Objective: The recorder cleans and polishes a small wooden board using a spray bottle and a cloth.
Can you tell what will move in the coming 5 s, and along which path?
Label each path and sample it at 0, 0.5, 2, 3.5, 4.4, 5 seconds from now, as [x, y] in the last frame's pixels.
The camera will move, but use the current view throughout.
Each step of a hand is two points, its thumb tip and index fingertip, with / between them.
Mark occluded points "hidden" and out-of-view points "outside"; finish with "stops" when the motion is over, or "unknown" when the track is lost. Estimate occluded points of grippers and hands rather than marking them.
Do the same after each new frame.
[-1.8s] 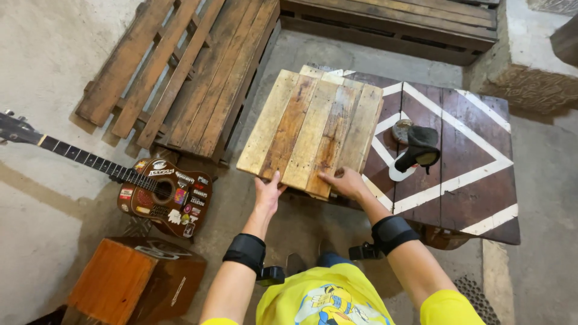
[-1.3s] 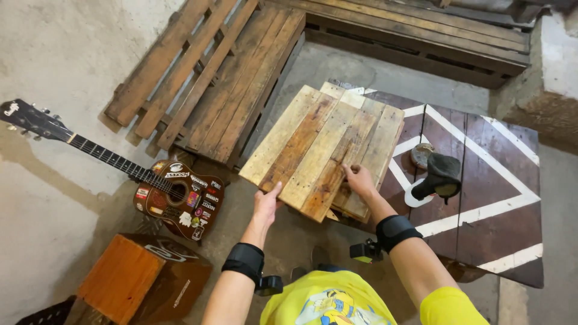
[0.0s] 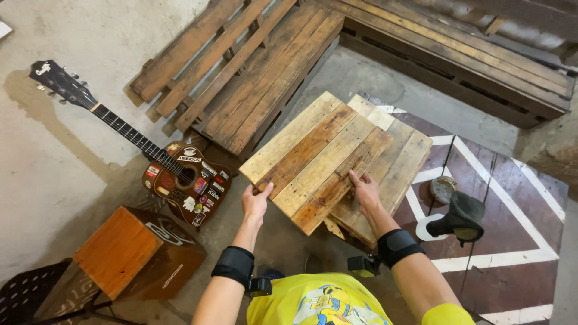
varnished board with light and dark brown stripes: [316, 162] [256, 146] [222, 60] outside outside outside
left hand: [272, 185]/[255, 184] [205, 171]/[202, 170] [177, 86]/[170, 89] outside outside outside
right hand: [351, 171]/[353, 178] [294, 155]/[296, 156] [256, 67]/[259, 74] outside/[319, 4] outside outside

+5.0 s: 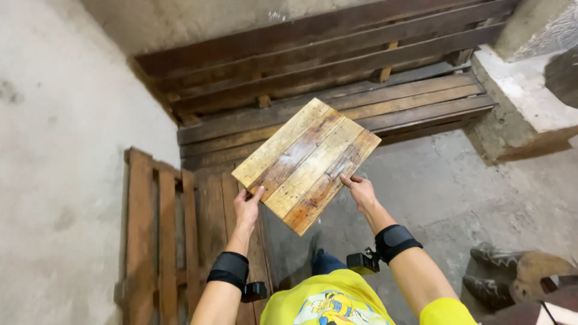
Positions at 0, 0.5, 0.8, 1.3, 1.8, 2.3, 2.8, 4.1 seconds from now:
varnished board with light and dark brown stripes: [307, 165] [333, 113] [336, 91] [340, 65] [374, 44] [423, 31] [444, 30] [439, 71]
left hand: [262, 188]/[258, 184] [291, 129]/[286, 126] [296, 103]/[293, 102] [302, 72]/[298, 72] [336, 51]/[333, 51] [383, 42]/[379, 42] [405, 38]/[400, 37] [408, 74]/[405, 73]
right hand: [342, 175]/[348, 176] [362, 129]/[364, 132] [364, 108]/[366, 114] [365, 82]/[370, 91] [398, 60]/[397, 69] [447, 47]/[447, 55] [466, 47]/[465, 55] [454, 85]/[454, 91]

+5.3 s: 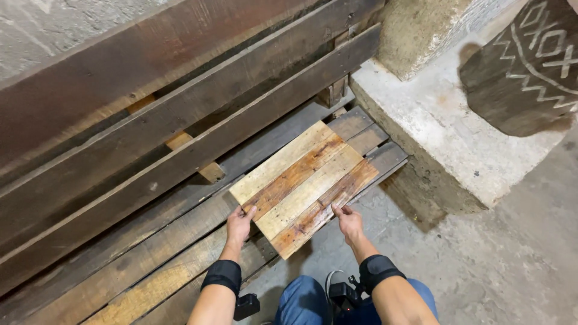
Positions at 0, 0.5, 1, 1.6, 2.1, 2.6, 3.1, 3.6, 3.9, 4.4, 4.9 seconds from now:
varnished board with light and dark brown stripes: [303, 188] [302, 189] [303, 190] [306, 187] [309, 187] [305, 169] stops
left hand: [255, 207]/[251, 202] [257, 208]/[246, 205] [258, 211]/[238, 205] [260, 211]/[249, 199] [267, 220]/[249, 198] [263, 207]/[240, 173] [198, 272]/[175, 207] outside outside outside unknown
right hand: [333, 205]/[338, 206] [328, 209]/[334, 212] [320, 209]/[335, 214] [309, 212]/[316, 192] [306, 214]/[312, 190] [290, 201]/[301, 169] [245, 267]/[268, 207] outside outside unknown

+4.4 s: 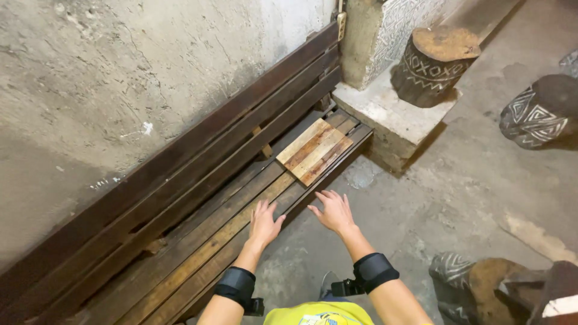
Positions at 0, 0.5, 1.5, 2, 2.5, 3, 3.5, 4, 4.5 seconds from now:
left hand: [284, 217]/[275, 202] [284, 273]/[277, 251] outside outside outside outside outside outside outside
right hand: [310, 209]/[317, 192] [300, 273]/[308, 253] outside outside outside outside outside outside outside

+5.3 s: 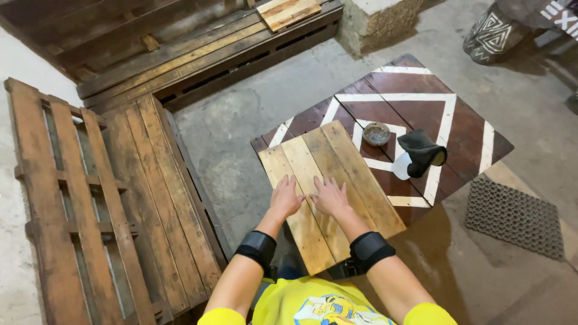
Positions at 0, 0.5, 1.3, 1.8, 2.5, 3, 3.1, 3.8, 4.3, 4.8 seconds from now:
white spray bottle with red nozzle: [404, 165] [404, 165] [404, 165] [393, 165] [379, 166] [364, 170] [359, 172] [302, 181] [306, 177] [297, 188]
dark grey cloth: [421, 151] [421, 151] [421, 151] [406, 139] [389, 135] [381, 141] [376, 141] [332, 170] stops
left hand: [305, 197]/[293, 175] [318, 209]/[309, 187] [376, 183]/[372, 171] [385, 178]/[369, 163] [420, 173]/[395, 143] [404, 169]/[383, 137] [397, 169]/[378, 140] [328, 183]/[297, 163] [325, 168]/[309, 157] [312, 167]/[303, 165]
right hand: [312, 196]/[316, 176] [324, 205]/[326, 186] [386, 177]/[383, 165] [417, 151]/[432, 128] [415, 147]/[421, 128] [415, 142]/[416, 128] [411, 138]/[411, 130] [346, 164]/[349, 153] [339, 181]/[341, 159] [339, 181]/[336, 160]

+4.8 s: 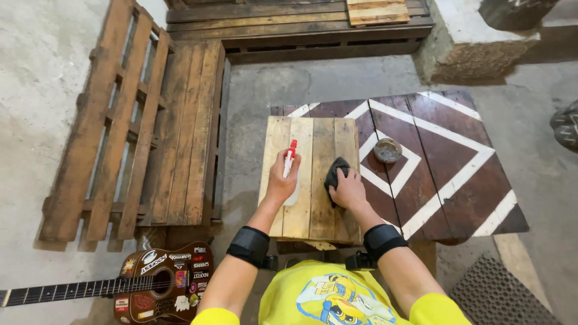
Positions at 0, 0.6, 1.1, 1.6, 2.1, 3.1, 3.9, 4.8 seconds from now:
white spray bottle with red nozzle: [290, 174] [285, 190] [277, 171] [271, 164] [272, 157] [259, 157] [252, 144] [267, 140]
dark grey cloth: [337, 177] [336, 175] [332, 160] [325, 159] [323, 158] [334, 139] [283, 148] [298, 146]
left hand: [298, 158]/[294, 152] [301, 169]/[292, 167] [294, 157]/[282, 157] [290, 163]/[278, 157] [291, 156]/[276, 158] [278, 143]/[268, 145] [265, 136]/[259, 132] [278, 137]/[273, 130]
right hand: [330, 188]/[339, 168] [331, 192]/[340, 171] [325, 175]/[336, 155] [318, 175]/[331, 152] [316, 175]/[330, 152] [326, 148]/[341, 135] [290, 166]/[284, 144] [302, 161]/[301, 141]

